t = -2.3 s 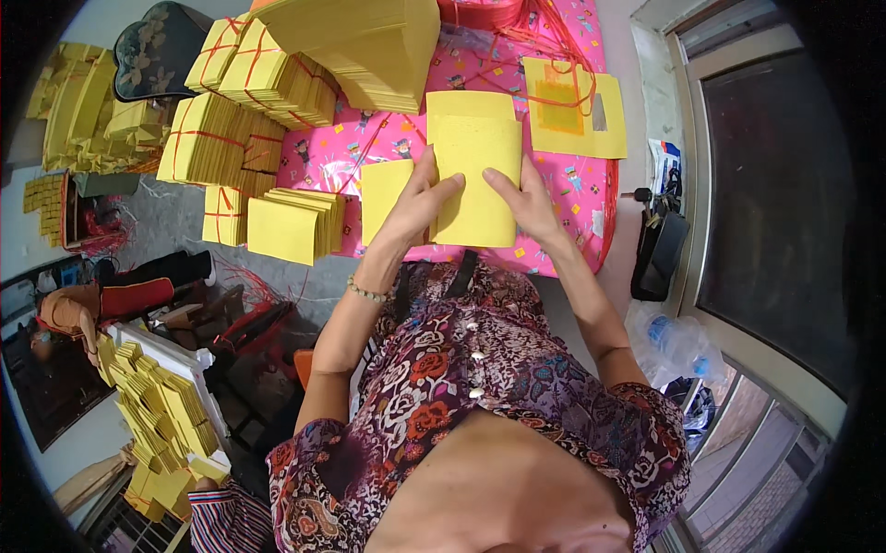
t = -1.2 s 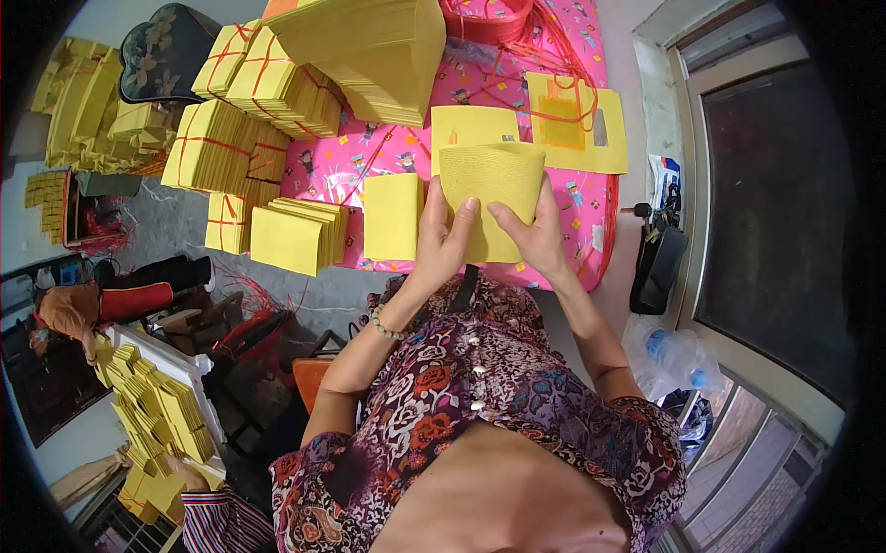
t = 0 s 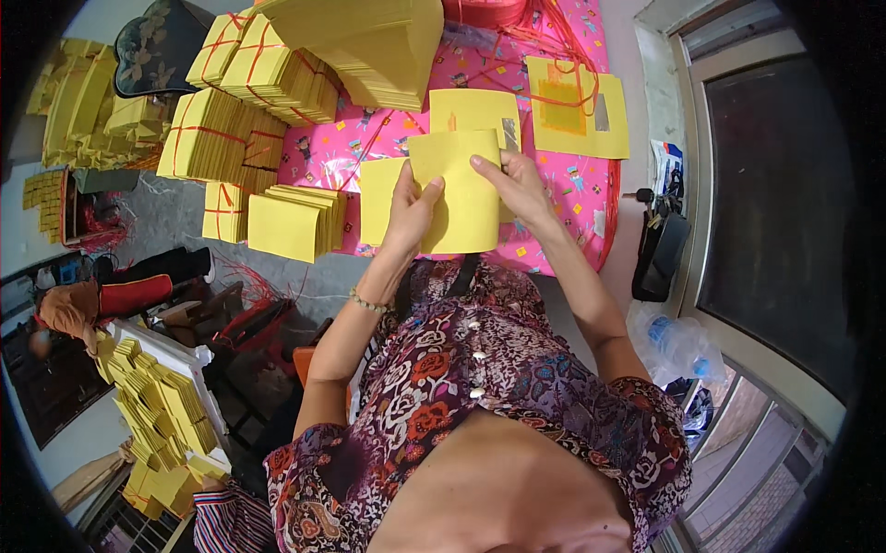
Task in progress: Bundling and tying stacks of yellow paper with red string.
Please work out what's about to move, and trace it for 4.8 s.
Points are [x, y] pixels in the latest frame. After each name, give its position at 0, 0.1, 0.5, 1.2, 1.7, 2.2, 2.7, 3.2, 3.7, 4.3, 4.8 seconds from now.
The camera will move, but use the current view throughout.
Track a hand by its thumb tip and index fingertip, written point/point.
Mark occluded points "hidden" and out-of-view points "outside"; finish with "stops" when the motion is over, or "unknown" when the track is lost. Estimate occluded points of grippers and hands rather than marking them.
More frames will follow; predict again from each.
folded yellow paper: [457, 191] [452, 200] [425, 223] [376, 244] [373, 227] [377, 210] [394, 202] [392, 201] [381, 199] stops
yellow paper with foil patch: [475, 115] [475, 115] [475, 115] [475, 115] [475, 115] [475, 115] [475, 115] [471, 143] stops
left hand: [441, 178]/[434, 153] [438, 187]/[431, 162] [414, 217]/[406, 193] [355, 241]/[354, 221] [353, 225]/[352, 207] [361, 202]/[361, 185] [383, 196]/[372, 183] [378, 194]/[364, 175] [439, 197]/[432, 178] stops
right hand: [476, 158]/[468, 157] [476, 157]/[469, 157] [453, 197]/[448, 197] [394, 253]/[418, 260] [402, 257]/[411, 269] [440, 229]/[441, 214] [472, 207]/[470, 186] [474, 198]/[474, 193] stops

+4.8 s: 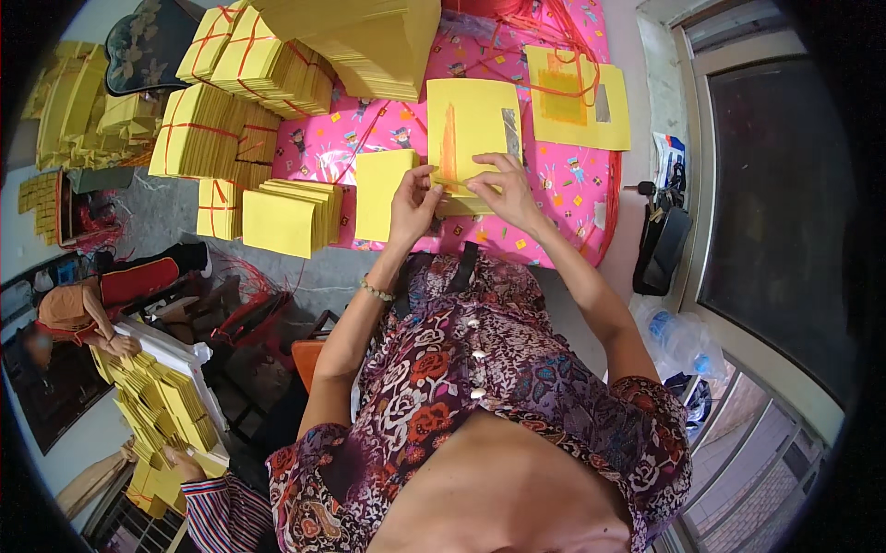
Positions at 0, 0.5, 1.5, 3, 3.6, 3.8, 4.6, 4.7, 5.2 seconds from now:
yellow paper with foil patch: [473, 137] [473, 128] [482, 164] [470, 176] [472, 179] [465, 182] [418, 227] [404, 234] [371, 240]
left hand: [441, 187]/[434, 168] [438, 160]/[440, 146] [454, 171]/[433, 133] [455, 171]/[439, 135] [455, 173]/[446, 146] [449, 174]/[440, 144] [402, 214]/[397, 185] [386, 223]/[379, 195] [351, 233]/[347, 208]
right hand: [473, 187]/[474, 184] [484, 170]/[485, 162] [476, 176]/[482, 146] [475, 169]/[483, 141] [484, 171]/[479, 147] [482, 163]/[473, 152] [448, 190]/[446, 202] [429, 219]/[430, 228] [393, 247]/[415, 259]

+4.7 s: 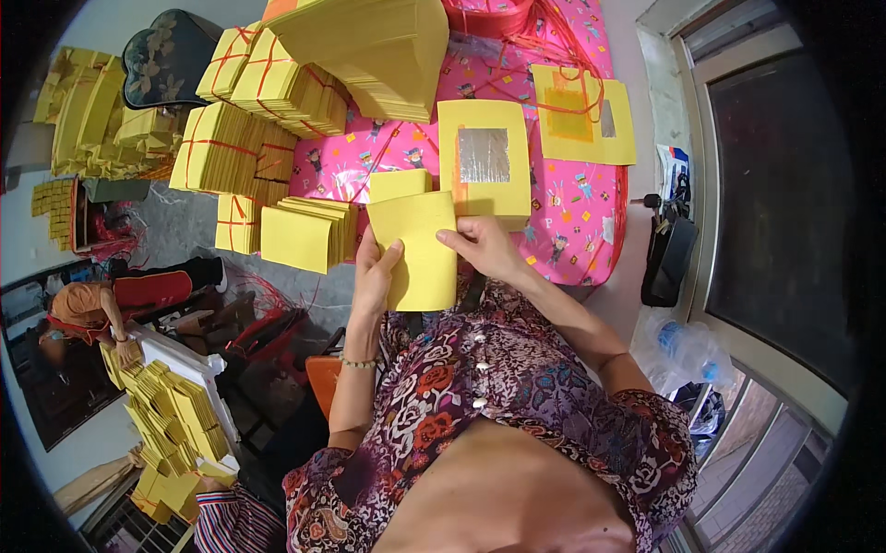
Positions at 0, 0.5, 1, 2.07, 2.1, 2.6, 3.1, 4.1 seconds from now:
yellow paper with foil patch: [417, 250] [384, 256] [383, 241] [407, 215] [407, 214] hidden hidden hidden
stack of folded yellow papers: [403, 187] [403, 187] [403, 187] [403, 187] [403, 187] [409, 209] [401, 214] [416, 196]
left hand: [399, 240]/[393, 213] [366, 250]/[362, 225] [367, 235]/[362, 213] [394, 206]/[394, 191] [396, 207]/[396, 190] [396, 206]/[383, 199] [377, 212]/[383, 204] [433, 227]/[385, 156]
right hand: [441, 237]/[443, 246] [406, 264]/[428, 275] [410, 270]/[416, 278] [411, 232]/[417, 218] [411, 233]/[417, 218] [407, 233]/[420, 219] [398, 246]/[429, 219] [461, 229]/[486, 169]

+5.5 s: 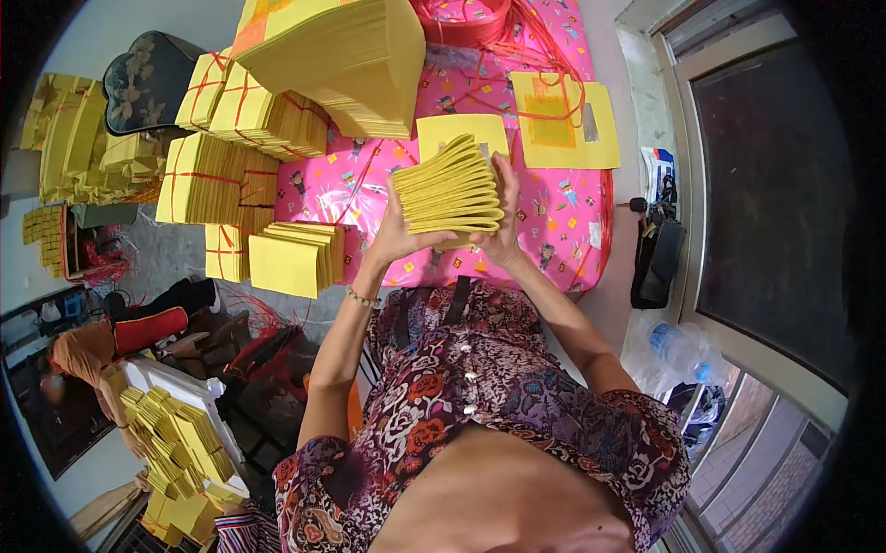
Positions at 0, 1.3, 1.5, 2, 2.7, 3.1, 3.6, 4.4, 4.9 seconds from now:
stack of folded yellow papers: [448, 189] [448, 196] [449, 196] [447, 197] [447, 194] [411, 199] [377, 273] [391, 234] [385, 235]
right hand: [468, 241]/[503, 159] [488, 199]/[494, 168] [494, 192]/[492, 166] [488, 197]/[495, 177] [480, 149]/[458, 142] [462, 211]/[456, 119] [399, 271]/[412, 244] [414, 253]/[425, 230] [380, 220]/[380, 190]

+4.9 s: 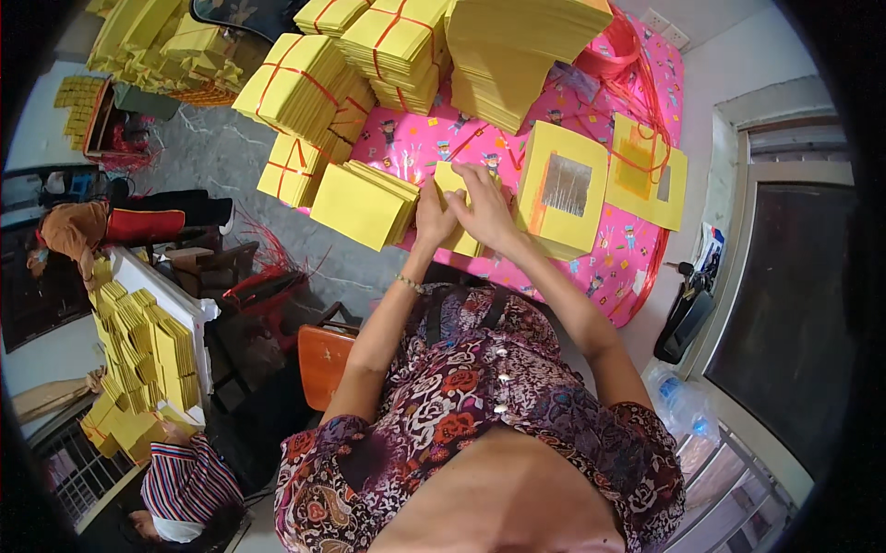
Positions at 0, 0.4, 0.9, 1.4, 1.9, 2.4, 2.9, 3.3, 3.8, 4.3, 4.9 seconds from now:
stack of folded yellow papers: [363, 205] [363, 205] [363, 205] [377, 207] [364, 244] [372, 217] [584, 181] [597, 175] [599, 172] [586, 173] [591, 174]
left hand: [462, 196]/[428, 175] [461, 199]/[437, 171] [384, 221]/[344, 217] [360, 210]/[372, 201] [351, 254]/[362, 237] [378, 264]/[380, 197] [554, 223]/[526, 141] [568, 212]/[550, 144] [548, 216]/[542, 144] [539, 219]/[534, 147] [538, 218]/[532, 145]
right hand: [449, 195]/[457, 167] [461, 189]/[467, 166] [396, 174]/[418, 143] [384, 210]/[401, 172] [380, 262]/[388, 206] [408, 278]/[434, 178] [557, 230]/[609, 158] [562, 226]/[602, 166] [559, 222]/[617, 162] [624, 160]/[601, 134] [570, 236]/[596, 231]

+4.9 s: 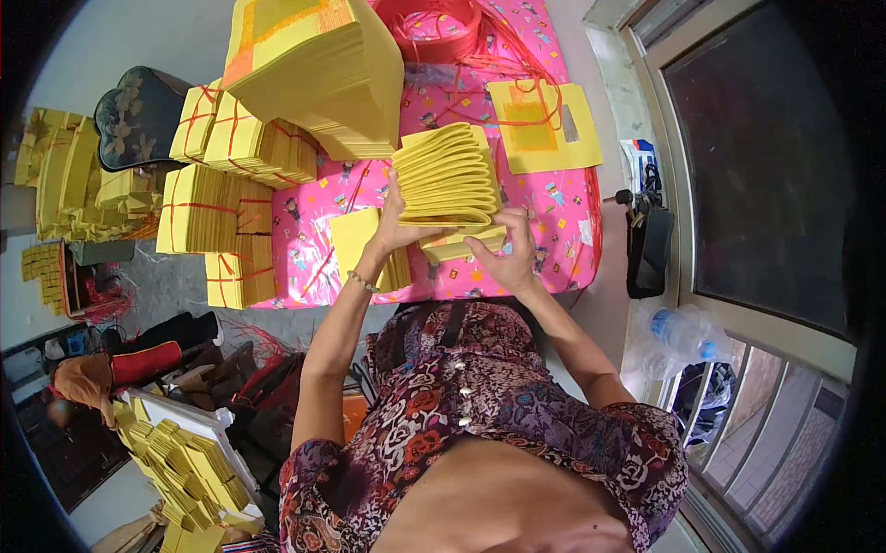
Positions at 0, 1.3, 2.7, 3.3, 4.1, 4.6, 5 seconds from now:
right hand: [476, 234]/[498, 217] [493, 239]/[504, 233] [472, 250]/[473, 239] [475, 250]/[475, 238] [479, 257]/[477, 244] [478, 251]/[474, 240] [476, 249]/[471, 235]

